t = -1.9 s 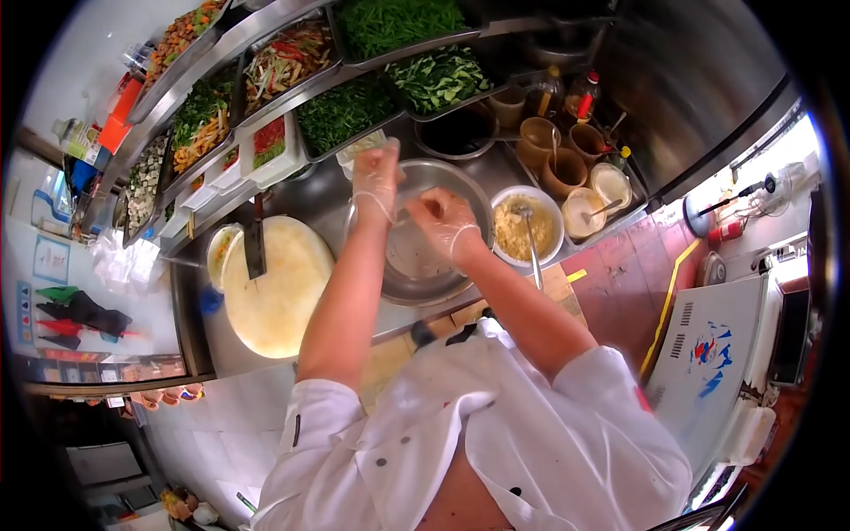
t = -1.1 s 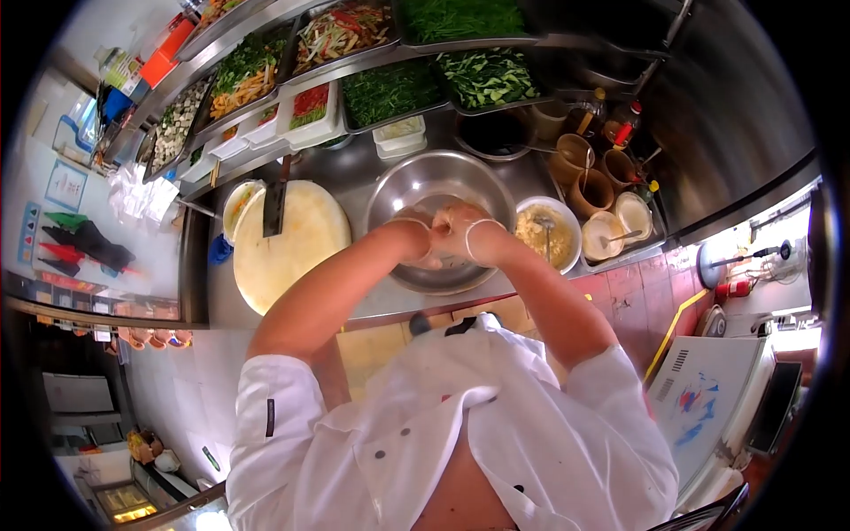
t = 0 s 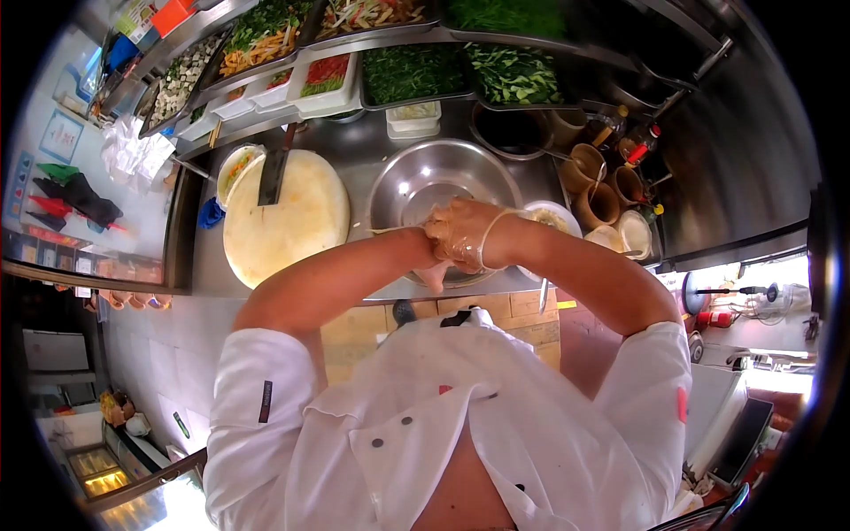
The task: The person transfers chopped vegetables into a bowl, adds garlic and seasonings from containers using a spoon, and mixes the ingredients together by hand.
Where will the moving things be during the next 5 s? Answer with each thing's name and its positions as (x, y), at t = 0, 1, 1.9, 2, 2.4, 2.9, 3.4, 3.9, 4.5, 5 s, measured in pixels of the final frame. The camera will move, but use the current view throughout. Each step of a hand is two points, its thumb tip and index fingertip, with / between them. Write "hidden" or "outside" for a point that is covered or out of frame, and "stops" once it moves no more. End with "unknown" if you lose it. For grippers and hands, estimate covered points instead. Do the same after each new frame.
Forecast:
rectangular steel tray: (506, 15) (506, 15) (514, 79) (496, 122) (390, 224) (410, 170) (406, 186) (279, 239) (285, 226) (284, 224)
long steel ladle: (545, 281) (545, 281) (545, 281) (545, 281) (545, 281) (545, 281) (545, 281) (545, 281) (545, 281) (578, 248)
left hand: (446, 289)/(462, 265) (463, 181)/(454, 177) (493, 132)/(490, 138) (461, 180)/(466, 168) (334, 225)/(329, 229) (418, 147)/(391, 137) (372, 199)/(365, 180) (256, 300)/(257, 301) (284, 281)/(286, 285) (409, 298)/(399, 288)
right hand: (455, 257)/(444, 253) (520, 223)/(523, 216) (628, 273)/(619, 278) (621, 258)/(614, 260) (590, 247)/(584, 249) (614, 288)/(607, 290) (594, 262)/(589, 261) (565, 272)/(565, 270) (560, 301)/(556, 274) (583, 275)/(584, 267)

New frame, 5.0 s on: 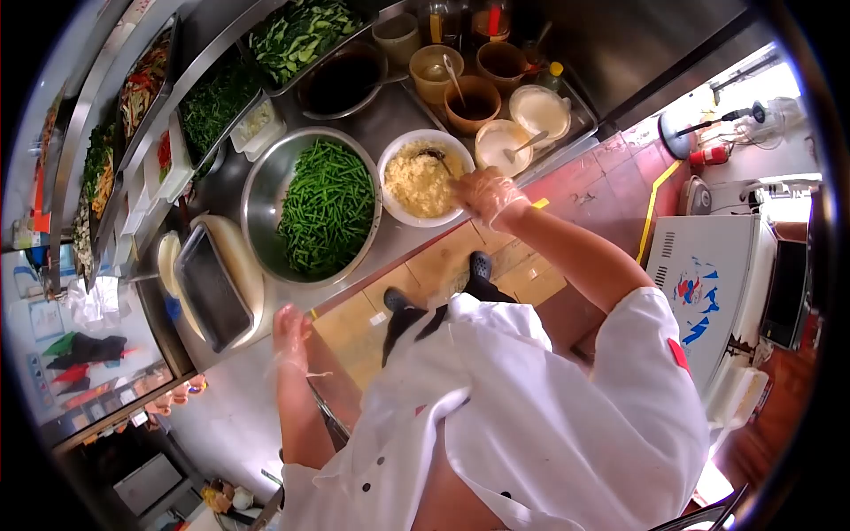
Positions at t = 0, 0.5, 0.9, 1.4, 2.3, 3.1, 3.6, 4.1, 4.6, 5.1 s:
large steel mixing bowl: (312, 206) (312, 206) (316, 252) (319, 238) (308, 234) (311, 233) (313, 230) (313, 230) (312, 231) (323, 216)
long steel ladle: (449, 173) (461, 174) (452, 176) (432, 168) (408, 155) (467, 167) (445, 168) (448, 176) (355, 221) (447, 194)
left hand: (297, 313)/(289, 307) (299, 284)/(303, 289) (279, 317)/(275, 307) (284, 305)/(281, 300) (274, 299)/(273, 295) (276, 299)/(273, 292) (275, 298)/(272, 288) (276, 298)/(271, 291) (274, 298)/(271, 294) (284, 285)/(286, 288)
right hand: (459, 205)/(460, 194) (467, 191)/(467, 189) (455, 190)/(456, 189) (433, 168)/(435, 178) (419, 198)/(406, 183) (454, 166)/(459, 168) (445, 195)/(438, 188) (462, 176)/(463, 186) (374, 223)/(370, 213) (455, 202)/(440, 186)

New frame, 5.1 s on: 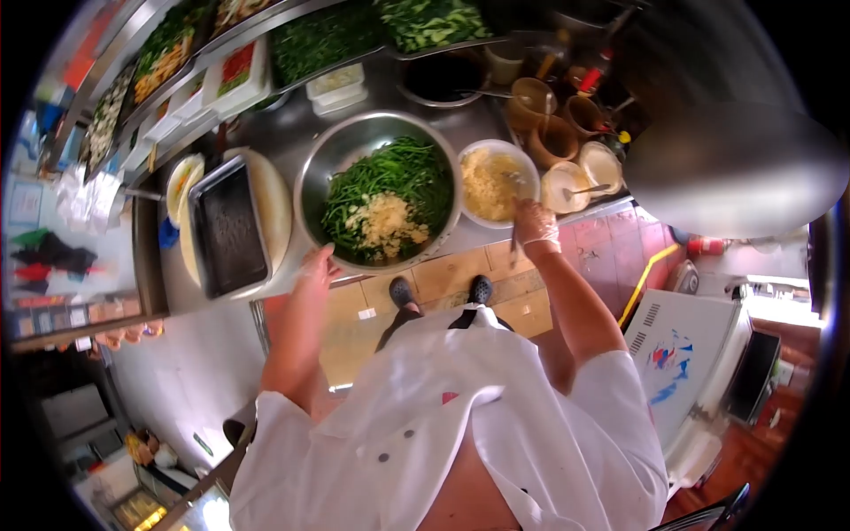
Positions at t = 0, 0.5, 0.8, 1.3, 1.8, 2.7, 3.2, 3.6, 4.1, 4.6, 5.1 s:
brown ceramic seasoning jar: (584, 115) (584, 115) (584, 115) (574, 117) (604, 108) (354, 148) (342, 138) (324, 141) (337, 146) (421, 132) (602, 99)
metal sauce spoon: hidden hidden hidden hidden (637, 123) (388, 155) (374, 148) (376, 153) (373, 159) (425, 160) (425, 160)
left hand: (329, 246)/(327, 251) (416, 186)/(414, 170) (584, 142)/(575, 135) (552, 112)/(550, 111) (589, 101)/(583, 108) (340, 175)/(339, 184) (329, 165)/(329, 173) (318, 172)/(317, 177) (328, 177)/(325, 177) (401, 153)/(397, 154) (587, 110)/(587, 113)
right hand: (525, 218)/(516, 200) (584, 272)/(592, 260) (611, 267)/(615, 260) (645, 274)/(646, 267) (643, 177)/(652, 150) (415, 152)/(413, 155) (381, 155)/(379, 148) (413, 150)/(413, 147) (386, 154)/(386, 153) (493, 203)/(493, 191) (634, 225)/(628, 223)

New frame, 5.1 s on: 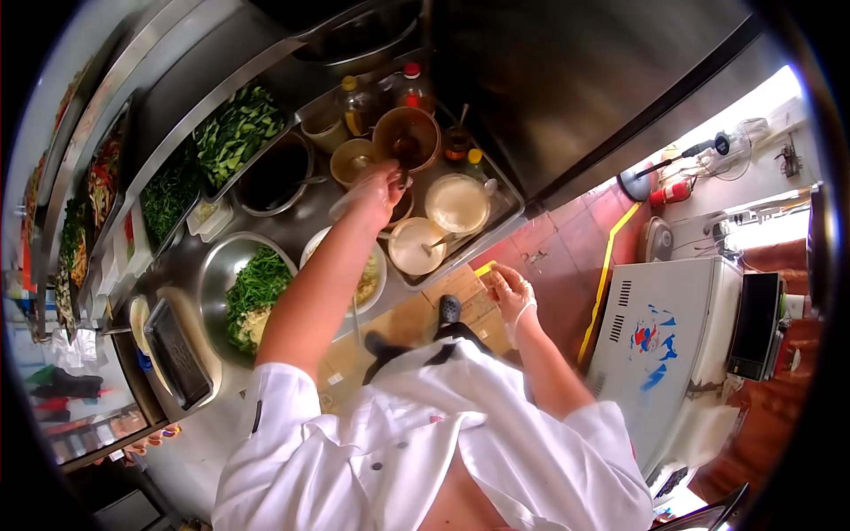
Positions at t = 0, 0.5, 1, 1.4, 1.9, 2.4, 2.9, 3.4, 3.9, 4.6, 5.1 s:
large steel mixing bowl: (251, 295) (251, 295) (251, 295) (254, 303) (260, 312) (307, 281) (309, 276) stops
brown ceramic seasoning jar: (406, 139) (417, 158) stops
small metal seasoning spoon: (440, 242) (440, 242) (435, 240) (430, 249) (432, 249) (446, 246) (425, 236) (311, 254) (246, 268) (439, 247) (440, 248)
left hand: (389, 165)/(391, 168) (405, 179)/(403, 183) (255, 351)/(258, 350) (262, 365)/(262, 364) (255, 379)/(254, 381) (274, 352)/(279, 350) (274, 347)/(273, 346) (273, 340)/(274, 339) (276, 341)/(276, 339) (270, 345)/(273, 342) (269, 343)/(270, 341)
right hand: (493, 273)/(490, 268) (475, 245)/(480, 233) (443, 235)/(443, 232) (439, 245)/(440, 250) (445, 245)/(445, 252) (468, 243)/(462, 246) (464, 229)/(459, 233) (345, 234)/(347, 246) (260, 250)/(261, 252) (453, 248)/(455, 248) (462, 245)/(465, 245)

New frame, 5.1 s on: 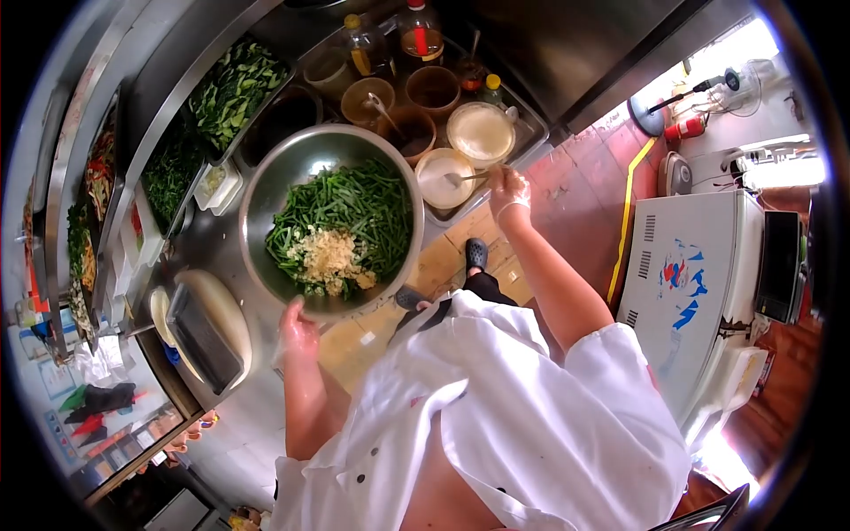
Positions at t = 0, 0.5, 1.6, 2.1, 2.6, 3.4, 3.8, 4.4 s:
small metal seasoning spoon: (469, 177) (477, 167) (289, 171) (272, 207) (361, 211) (474, 150) (518, 120) (522, 123)
right hand: (494, 169)/(496, 170) (513, 160)/(510, 161) (326, 140)/(324, 150) (298, 183)/(299, 189) (399, 193)/(398, 195) (500, 162)/(497, 157) (529, 137)/(528, 130) (539, 135)/(534, 140)

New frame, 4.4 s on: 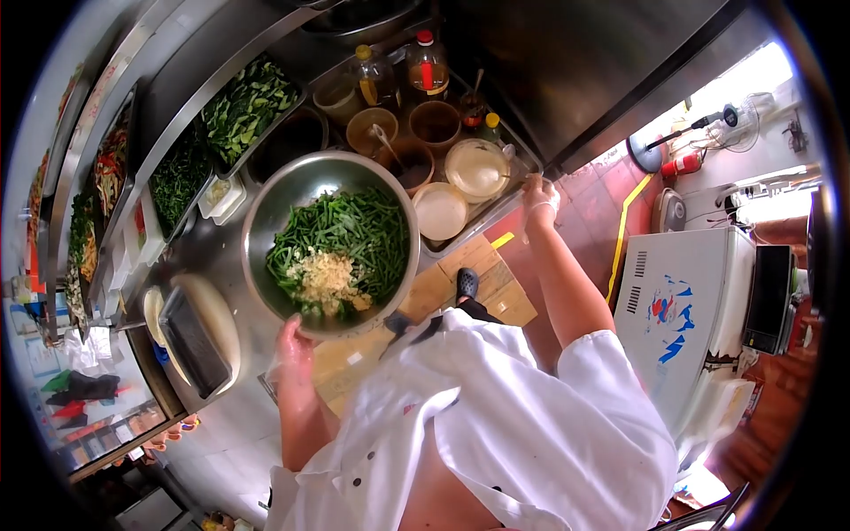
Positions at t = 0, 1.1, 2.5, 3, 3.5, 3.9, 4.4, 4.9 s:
large steel mixing bowl: (332, 243) (325, 248) (322, 249) (324, 248) (326, 257) (266, 309) (251, 302) (252, 295)
small metal seasoning spoon: (518, 162) (307, 212) (356, 212) (299, 213) (461, 202) (450, 202) (440, 206) (440, 206)
left hand: (298, 316)/(299, 314) (296, 319)/(299, 317) (296, 319)/(297, 317) (298, 318)/(300, 315) (299, 337)/(298, 335) (262, 381)/(261, 371) (251, 366)/(242, 362) (241, 304)/(252, 302)
right hand: (534, 174)/(528, 179) (326, 198)/(328, 196) (407, 186)/(404, 194) (315, 211)/(320, 206) (481, 199)/(481, 199) (469, 185)/(483, 165) (279, 292)/(283, 276) (251, 258)/(276, 257)

